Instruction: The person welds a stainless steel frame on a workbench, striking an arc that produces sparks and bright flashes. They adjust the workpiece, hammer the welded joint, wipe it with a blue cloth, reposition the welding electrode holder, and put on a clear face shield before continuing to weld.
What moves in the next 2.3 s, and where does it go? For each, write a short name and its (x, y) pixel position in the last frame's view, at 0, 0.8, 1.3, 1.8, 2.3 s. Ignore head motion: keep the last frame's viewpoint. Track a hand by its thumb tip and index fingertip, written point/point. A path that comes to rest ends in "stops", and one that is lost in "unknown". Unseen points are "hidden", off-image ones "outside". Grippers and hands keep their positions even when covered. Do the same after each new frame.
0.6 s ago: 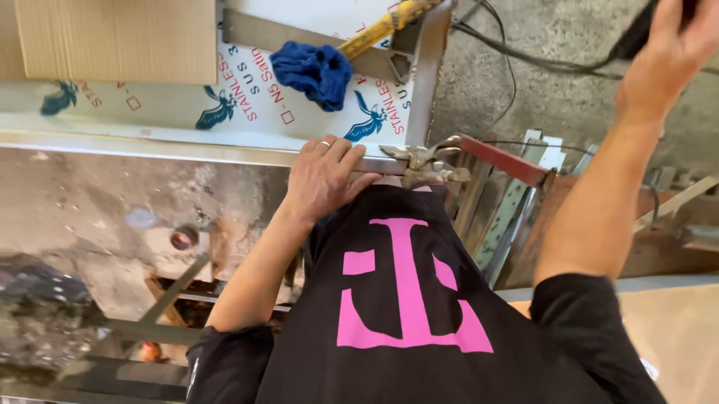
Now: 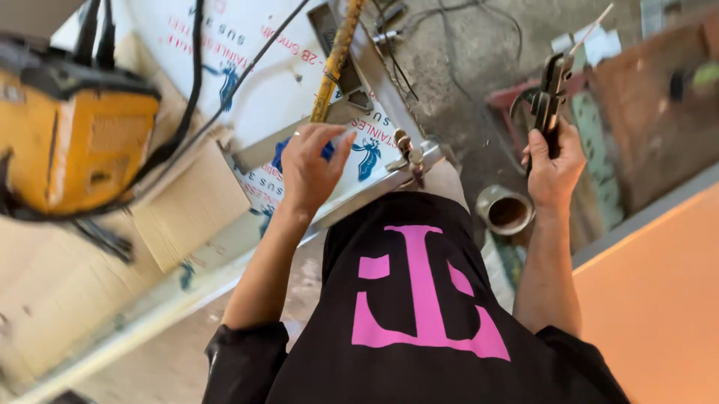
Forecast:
black welding electrode holder with rod: (548, 103) (415, 245) (416, 234) (415, 232) (413, 227)
left hand: (352, 139)/(344, 135) (459, 185)/(451, 180) (449, 171)/(447, 170) (448, 164)/(450, 163) (448, 165)/(447, 166)
right hand: (533, 133)/(544, 118) (412, 262)/(426, 244) (409, 254)/(421, 237) (406, 250)/(417, 235) (405, 246)/(416, 231)

